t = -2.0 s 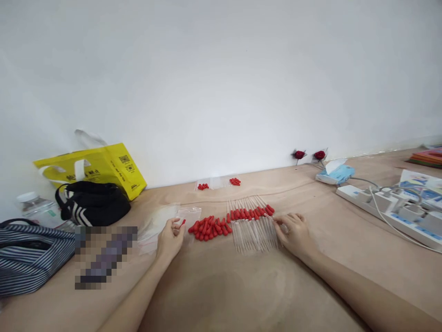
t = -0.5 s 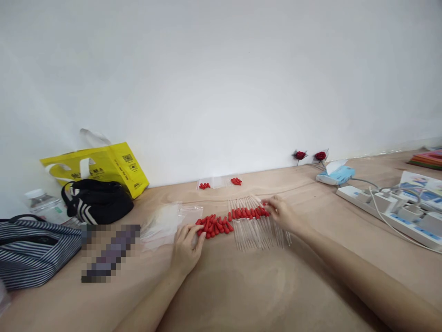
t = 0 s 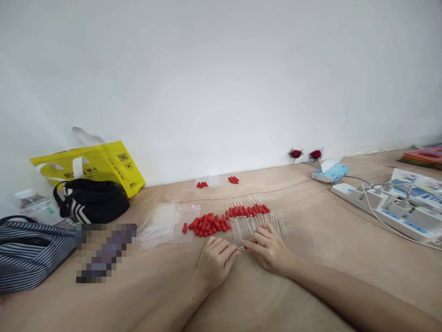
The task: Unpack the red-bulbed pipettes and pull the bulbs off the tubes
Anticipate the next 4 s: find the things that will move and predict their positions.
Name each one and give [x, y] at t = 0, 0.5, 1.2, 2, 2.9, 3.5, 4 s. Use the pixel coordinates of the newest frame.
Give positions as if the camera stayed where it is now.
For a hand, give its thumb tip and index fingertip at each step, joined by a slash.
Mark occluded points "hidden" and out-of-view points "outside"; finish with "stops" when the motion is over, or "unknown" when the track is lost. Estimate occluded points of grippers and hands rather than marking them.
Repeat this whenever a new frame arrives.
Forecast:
red rubber bulb: [247, 247] [247, 250] [285, 211] [274, 213] stops
clear pipette tube: [238, 249] [238, 253] [222, 223] [230, 226] hidden hidden hidden
red rubber bulb: hidden hidden hidden [265, 209] [255, 229] [245, 251] [246, 255]
left hand: [237, 252]/[238, 252] [234, 253]/[233, 260] [218, 229]/[222, 231] [233, 228]/[231, 225] [222, 247]/[223, 251] [232, 251]/[235, 249] [230, 256]/[230, 258]
right hand: [252, 247]/[242, 244] [255, 249]/[248, 249] [284, 211]/[283, 212] [275, 208]/[277, 213] unknown

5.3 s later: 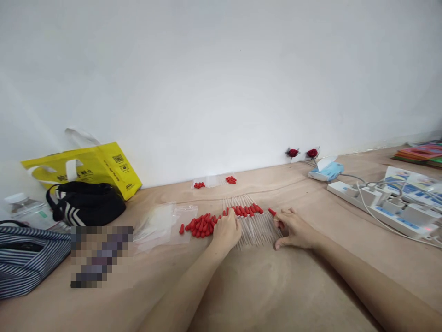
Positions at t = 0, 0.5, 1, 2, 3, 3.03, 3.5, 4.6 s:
red rubber bulb: hidden [258, 211] [257, 210] [241, 251] [278, 203] [278, 203] [281, 207] [274, 204]
clear pipette tube: hidden [252, 202] [251, 202] [233, 252] [226, 231] [229, 229] [255, 225] hidden
red rubber bulb: hidden hidden hidden [260, 209] [260, 209] [260, 209] [260, 209] [256, 220]
clear pipette tube: hidden hidden hidden hidden [253, 201] [253, 201] [253, 201] [246, 222]
left hand: [235, 222]/[235, 220] [218, 244]/[218, 243] [219, 246]/[220, 244] [232, 253]/[234, 256] [227, 232]/[230, 235] [231, 231]/[234, 234] [256, 222]/[255, 215] [218, 248]/[219, 235]
right hand: [275, 251]/[278, 232] [254, 206]/[262, 209] [255, 206]/[259, 210] [245, 250]/[240, 248] [275, 205]/[275, 205] [275, 205]/[275, 206] [274, 206]/[274, 212] [255, 219]/[257, 220]

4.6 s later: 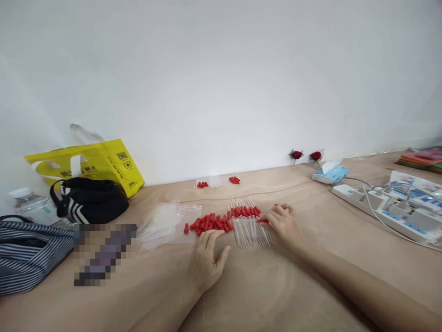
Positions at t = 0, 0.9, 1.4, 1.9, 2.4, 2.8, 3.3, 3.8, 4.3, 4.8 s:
red rubber bulb: [281, 207] [281, 207] [281, 207] [283, 203] [293, 212] [293, 212] [294, 210] hidden hidden hidden
red rubber bulb: [262, 220] [248, 255] [288, 218] stops
clear pipette tube: [252, 222] [238, 257] [229, 222] [265, 217] hidden hidden hidden hidden hidden hidden
red rubber bulb: hidden hidden hidden hidden hidden hidden [234, 208] [231, 244] [235, 252] [228, 257]
clear pipette tube: hidden hidden hidden hidden hidden hidden [232, 201] [245, 240] [244, 251] [244, 255]
left hand: [225, 247]/[225, 234] [231, 255]/[231, 261] [229, 225]/[233, 226] [263, 221]/[262, 213] [257, 217]/[257, 213] [223, 217]/[223, 218] [238, 210]/[236, 217] [226, 245]/[227, 246] [236, 256]/[237, 251] [221, 257]/[226, 262]
right hand: [262, 219]/[262, 220] [257, 250]/[251, 254] [284, 210]/[288, 217] [283, 204]/[281, 203] [286, 213]/[290, 221] [288, 208]/[293, 219] [289, 207]/[292, 216] [260, 233]/[257, 219] [247, 250]/[244, 248] [255, 248]/[253, 249]

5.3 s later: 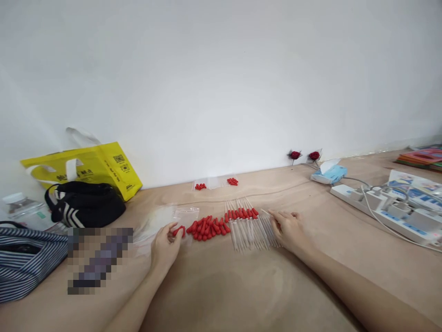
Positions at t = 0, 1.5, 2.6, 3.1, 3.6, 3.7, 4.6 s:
red rubber bulb: hidden [259, 203] [248, 262] [284, 206] [284, 209] [283, 211] hidden
clear pipette tube: hidden [253, 199] [238, 263] [231, 230] [255, 223] [255, 224] hidden
left hand: [181, 228]/[178, 223] [207, 246]/[208, 251] [227, 259]/[228, 267] [232, 230]/[236, 231] [255, 226]/[255, 220] [255, 225]/[256, 220] [227, 254]/[228, 257]
right hand: [273, 219]/[265, 214] [255, 204]/[260, 208] [254, 258]/[253, 259] [280, 205]/[281, 207] [281, 203]/[284, 215] [281, 203]/[284, 214] [254, 207]/[259, 212]

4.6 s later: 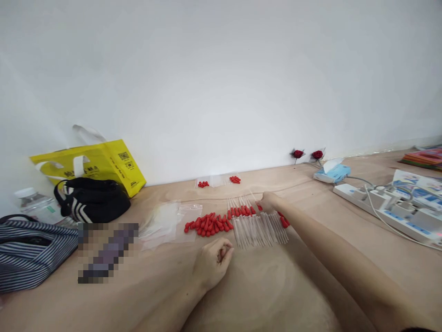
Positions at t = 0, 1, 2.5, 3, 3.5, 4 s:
red rubber bulb: [260, 207] [247, 254] [291, 207] [294, 211] hidden hidden
clear pipette tube: [254, 199] [238, 255] [253, 212] [260, 224] hidden hidden
left hand: [230, 250]/[231, 252] [235, 254]/[234, 260] [253, 218]/[254, 222] [260, 218]/[257, 212] [225, 244]/[225, 245] [226, 247]/[226, 252]
right hand: [257, 205]/[261, 209] [254, 251]/[254, 255] [290, 208]/[290, 209] [290, 208]/[293, 216] [265, 206]/[267, 209] [254, 203]/[256, 206]

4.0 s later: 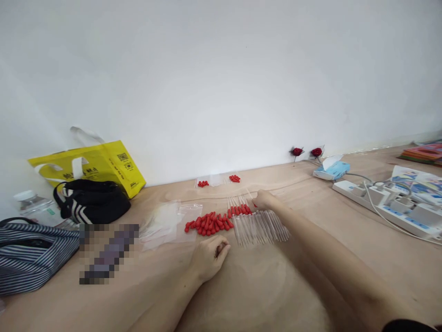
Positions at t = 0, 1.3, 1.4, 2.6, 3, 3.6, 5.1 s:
red rubber bulb: [255, 204] [274, 215] [280, 210] [288, 204] [288, 202] hidden hidden
clear pipette tube: [250, 196] [214, 225] [190, 226] [243, 223] hidden hidden hidden
red rubber bulb: hidden hidden hidden hidden hidden [247, 210] [249, 254]
clear pipette tube: hidden hidden hidden hidden hidden [244, 201] [241, 255]
left hand: [227, 246]/[227, 251] [206, 232]/[208, 231] [194, 223]/[195, 224] [239, 227]/[241, 220] [231, 226]/[233, 228] [262, 256]/[259, 240] [240, 254]/[238, 259]
right hand: [253, 202]/[256, 205] [277, 219]/[273, 217] [278, 213]/[275, 211] [287, 201]/[286, 204] [286, 198]/[285, 200] [242, 204]/[249, 208] [251, 255]/[249, 252]

